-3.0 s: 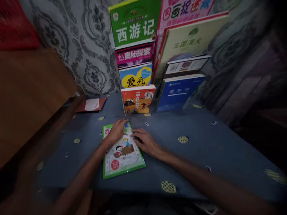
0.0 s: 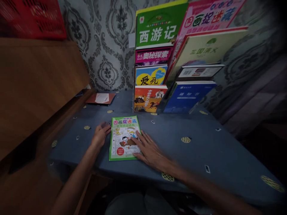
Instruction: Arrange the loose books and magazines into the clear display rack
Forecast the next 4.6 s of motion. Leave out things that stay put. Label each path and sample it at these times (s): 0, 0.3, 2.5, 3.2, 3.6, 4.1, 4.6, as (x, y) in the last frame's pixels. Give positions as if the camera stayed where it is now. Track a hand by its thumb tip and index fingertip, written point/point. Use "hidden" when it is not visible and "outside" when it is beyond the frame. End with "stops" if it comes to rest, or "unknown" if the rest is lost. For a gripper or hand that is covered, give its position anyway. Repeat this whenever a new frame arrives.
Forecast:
green picture puzzle book: (125, 138) (125, 137) (124, 116) (130, 102) (151, 52) (159, 28) (165, 30)
right hand: (133, 154)/(130, 138) (134, 153)/(132, 135) (143, 119)/(134, 116) (151, 94)/(146, 98) (172, 41)/(168, 52) (182, 14)/(186, 34) (188, 15)/(192, 29)

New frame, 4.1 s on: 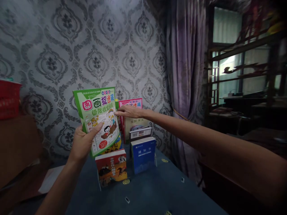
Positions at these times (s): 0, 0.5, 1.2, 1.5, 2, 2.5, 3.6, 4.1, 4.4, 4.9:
green picture puzzle book: (100, 121) (105, 120) (111, 113) (113, 112) (117, 107) (125, 105) (135, 110) (135, 111) stops
left hand: (106, 123)/(103, 116) (113, 122)/(108, 114) (118, 115)/(114, 109) (120, 114)/(117, 111) (122, 110)/(119, 108) (128, 106)/(125, 105) (124, 112)/(125, 100) (123, 116)/(126, 106) (123, 117)/(127, 110) (123, 117)/(126, 114)
right hand: (112, 113)/(121, 118) (117, 111)/(123, 114) (123, 107)/(130, 112) (124, 107)/(129, 112) (127, 104)/(132, 111) (136, 104)/(133, 104) (145, 111)/(145, 112) (144, 111)/(146, 116) (144, 110)/(146, 114) (144, 110)/(145, 112)

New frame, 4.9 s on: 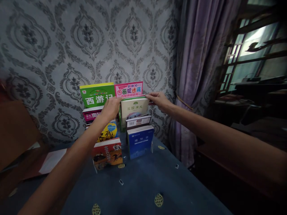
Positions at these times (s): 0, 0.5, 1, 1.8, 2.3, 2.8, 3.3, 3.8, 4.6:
green picture puzzle book: (134, 99) (134, 98) (133, 99) (133, 99) (133, 99) (120, 110) stops
brown picture puzzle book: (51, 162) (51, 162) (51, 162) (51, 162) (51, 162) (51, 162) (51, 162) (49, 162) (50, 188)
left hand: (119, 104)/(123, 101) (119, 105)/(121, 99) (118, 105)/(120, 103) (116, 104)/(121, 99) (115, 103)/(119, 100) (86, 120)/(91, 117) (61, 169)/(61, 160) (63, 168)/(60, 164) (69, 197)/(64, 199)
right hand: (144, 96)/(145, 99) (144, 94)/(147, 99) (145, 95)/(146, 95) (146, 95)/(147, 100) (146, 97)/(147, 101) (147, 101)/(146, 101) (143, 126)/(144, 118) (84, 204)/(76, 214) (81, 209)/(74, 214)

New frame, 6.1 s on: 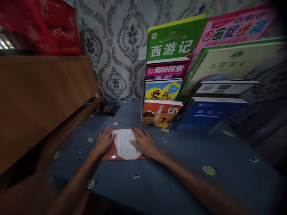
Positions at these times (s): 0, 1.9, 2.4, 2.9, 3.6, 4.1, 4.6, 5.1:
left hand: (115, 134)/(113, 128) (127, 154)/(131, 146) unknown
right hand: (131, 141)/(132, 130) (134, 170)/(132, 150) (146, 174)/(138, 160) (134, 150)/(132, 138) (133, 144)/(137, 131) (137, 163)/(135, 146) (138, 160)/(134, 158) (145, 164)/(139, 156)

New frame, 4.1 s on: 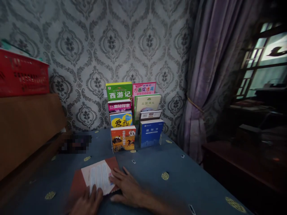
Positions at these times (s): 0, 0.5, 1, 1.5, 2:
brown picture puzzle book: (97, 179) (98, 180) (101, 184) (103, 176) (99, 162)
right hand: (110, 198)/(108, 178) (111, 194)/(108, 194) (118, 195)/(112, 189) (118, 168)/(116, 167) (112, 161)/(108, 165)

